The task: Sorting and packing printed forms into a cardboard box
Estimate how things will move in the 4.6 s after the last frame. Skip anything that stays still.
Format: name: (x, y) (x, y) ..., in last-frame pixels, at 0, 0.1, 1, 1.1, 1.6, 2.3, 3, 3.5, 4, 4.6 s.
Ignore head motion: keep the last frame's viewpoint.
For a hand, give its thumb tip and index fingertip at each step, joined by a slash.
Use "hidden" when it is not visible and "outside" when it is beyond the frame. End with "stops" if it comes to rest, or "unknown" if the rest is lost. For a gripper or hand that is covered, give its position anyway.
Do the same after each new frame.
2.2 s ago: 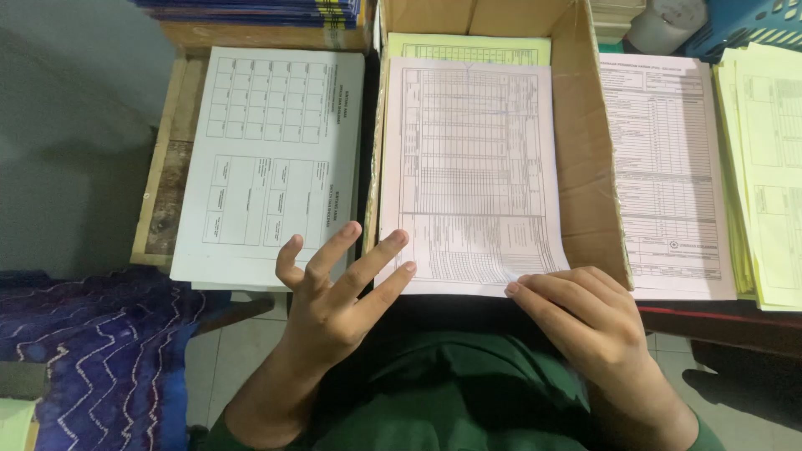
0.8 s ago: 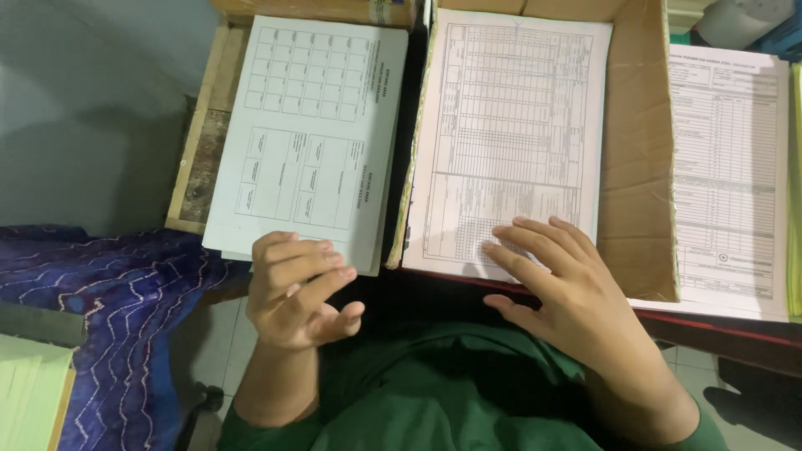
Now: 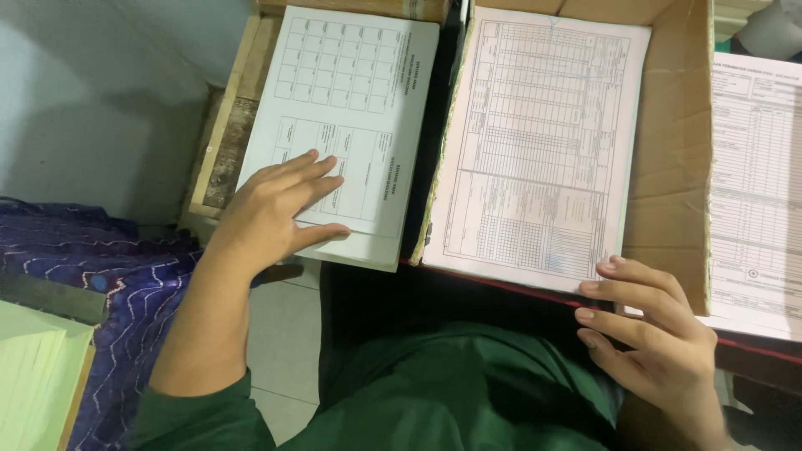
white form with grid: (341, 128) (339, 123) (344, 114) (346, 112) (320, 98) (561, 135) (545, 133) (550, 131) stops
left hand: (344, 235)/(338, 183) (346, 228)/(338, 187) (327, 198)/(308, 182) (326, 196)/(299, 180) (298, 198)/(298, 200) (597, 268)/(613, 262) (570, 258)/(596, 244) (573, 267)/(581, 231) (550, 260)/(554, 215) (554, 260)/(558, 214)
right hand: (581, 327)/(584, 315) (582, 323)/(583, 311) (581, 318)/(580, 303) (580, 320)/(580, 305) (585, 320)/(586, 305) (667, 357)/(666, 341) (699, 353)/(697, 343) (795, 320)/(801, 302) outside outside

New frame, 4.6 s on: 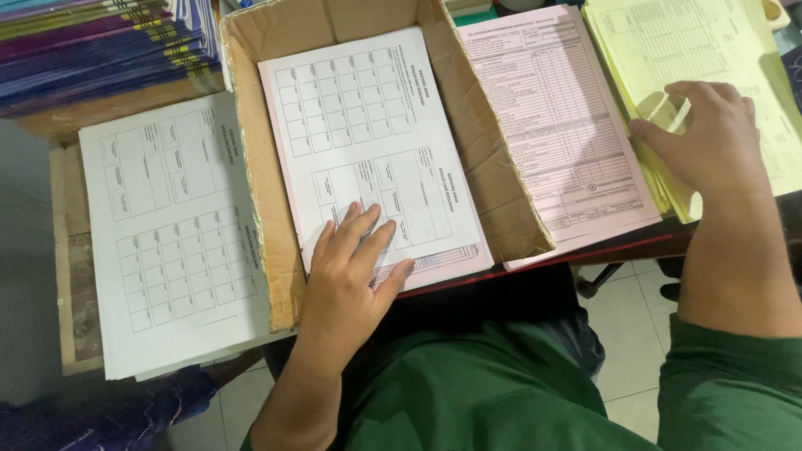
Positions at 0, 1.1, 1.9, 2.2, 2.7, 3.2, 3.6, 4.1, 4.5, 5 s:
yellow form with two tables: (695, 88) (505, 132) (413, 171) (405, 191) (356, 175) (361, 168) stops
open cardboard box: (380, 142) (380, 142) (380, 142) (380, 142) (380, 142) (380, 142) (359, 144) (354, 152) (362, 151) (371, 145)
left hand: (409, 264)/(392, 225) (433, 264)/(439, 264) (355, 241)/(356, 227) (323, 246)/(340, 221) (270, 318)/(256, 293) (244, 330)/(165, 272) (310, 332)/(251, 237) (351, 330)/(253, 278) (339, 323)/(266, 272) (334, 314)/(276, 267)
right hand: (633, 123)/(671, 88) (493, 274)/(466, 246) (520, 230)/(517, 247) (471, 316)/(464, 314) (378, 311)/(370, 305) (548, 238)/(574, 181) (509, 253)/(500, 184) (512, 257)/(562, 214) (464, 296)/(521, 204) (565, 221)/(542, 179)

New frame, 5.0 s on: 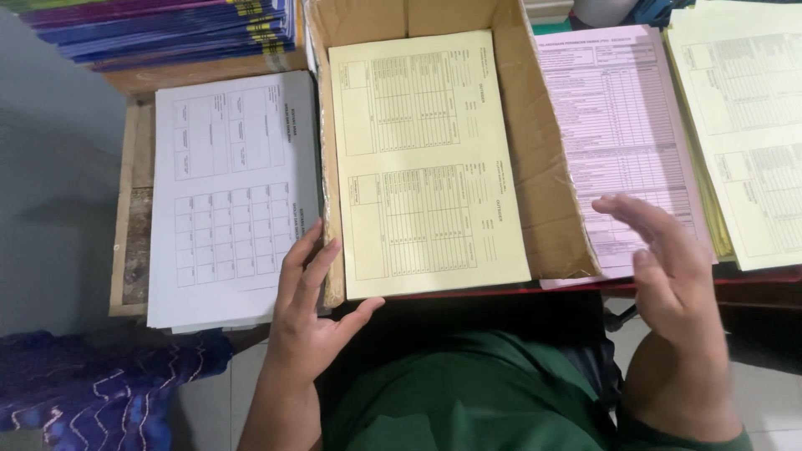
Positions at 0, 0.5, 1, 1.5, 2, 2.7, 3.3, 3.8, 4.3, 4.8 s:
pink checklist form: (617, 148) (617, 148) (617, 148) (617, 148) (616, 154) (640, 146) (459, 160) (421, 174) (430, 172) (423, 177)
left hand: (378, 302)/(335, 246) (374, 300)/(340, 242) (376, 299)/(343, 242) (379, 301)/(344, 242) (379, 302)/(344, 243) (374, 301)/(344, 244) (393, 292)/(393, 291) (390, 297)/(391, 263) (378, 271)/(385, 266) (391, 328)/(363, 293)
right hand: (635, 248)/(616, 200) (598, 289)/(584, 251) (611, 287)/(596, 264) (615, 277)/(597, 263) (595, 280)/(593, 259) (712, 202)/(707, 180) (450, 294)/(424, 271) (487, 275)/(469, 263) (497, 279)/(484, 275) (445, 318)/(440, 301)

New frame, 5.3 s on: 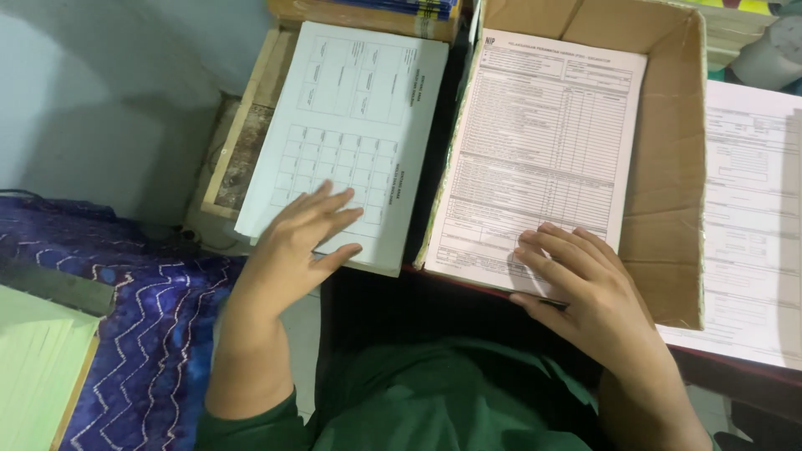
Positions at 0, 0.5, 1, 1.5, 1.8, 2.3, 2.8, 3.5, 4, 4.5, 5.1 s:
white form with grid: (345, 144) (345, 144) (341, 145) (347, 127) (348, 122) (375, 93) (548, 170) (526, 151) (533, 148) stops
open cardboard box: (570, 150) (570, 150) (570, 150) (570, 150) (570, 150) (570, 150) (570, 150) (570, 150) (570, 150) (560, 136) (579, 142)
left hand: (357, 250)/(362, 211) (349, 230)/(352, 200) (347, 238)/(348, 236) (321, 194)/(312, 193) (286, 181)/(314, 179) (368, 221)/(344, 233) (560, 356)/(587, 386) (543, 267)/(572, 260) (468, 294)/(473, 288) (429, 295)/(427, 174) (435, 270)/(397, 220)
right hand: (514, 297)/(518, 254) (514, 298)/(517, 258) (513, 297)/(516, 258) (514, 298)/(517, 259) (513, 299)/(516, 260) (512, 293)/(514, 256) (575, 340)/(622, 366) (660, 340)/(653, 344) (689, 324)/(746, 272) (633, 315)/(671, 228) (774, 351)/outside

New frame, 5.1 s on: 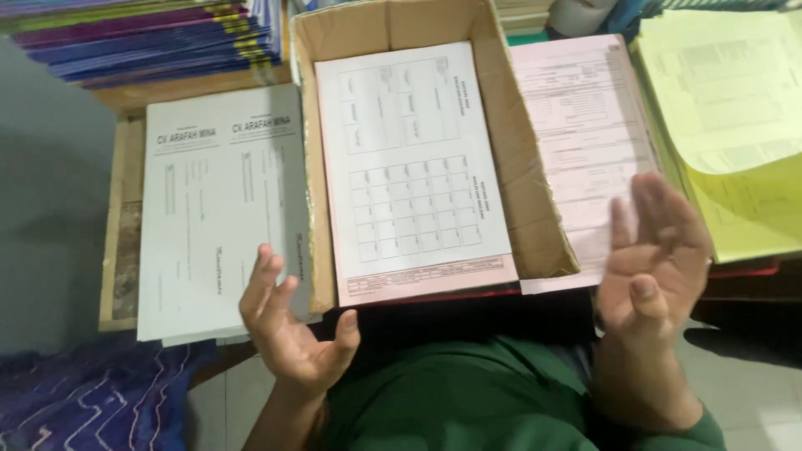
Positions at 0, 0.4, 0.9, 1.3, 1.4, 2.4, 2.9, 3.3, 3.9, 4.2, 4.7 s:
yellow form with two tables: (727, 100) (727, 100) (790, 120) (679, 116) (618, 188) (415, 169) stops
left hand: (345, 311)/(285, 281) (279, 299)/(241, 269) (285, 287)/(264, 266) (327, 311)/(298, 298) (353, 311)/(333, 308) (383, 268)/(385, 282) (370, 271)/(376, 283) (388, 280)/(388, 279) (448, 292)/(449, 263) (452, 293)/(452, 258) (362, 339)/(304, 313)

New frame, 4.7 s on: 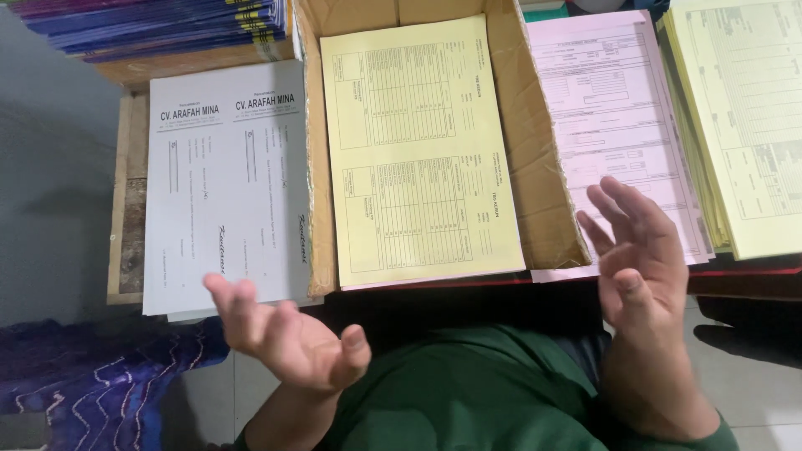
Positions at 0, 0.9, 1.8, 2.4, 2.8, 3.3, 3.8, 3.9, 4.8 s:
pink form with boxed sections: (608, 140) (608, 140) (616, 147) (616, 137) (584, 131) (449, 148) (387, 181) (388, 179) (381, 174)
left hand: (351, 327)/(291, 298) (299, 274)/(283, 233) (286, 272)/(282, 235) (285, 276)/(281, 237) (290, 271)/(283, 237) (283, 273)/(275, 240) (287, 270)/(274, 244) (280, 266)/(270, 245) (342, 278)/(347, 285)
right hand: (618, 274)/(622, 196) (580, 280)/(575, 224) (618, 279)/(590, 230) (671, 220)/(656, 198) (642, 218)/(622, 224) (412, 286)/(402, 272) (411, 286)/(407, 280) (411, 286)/(406, 278) (440, 283)/(423, 280)

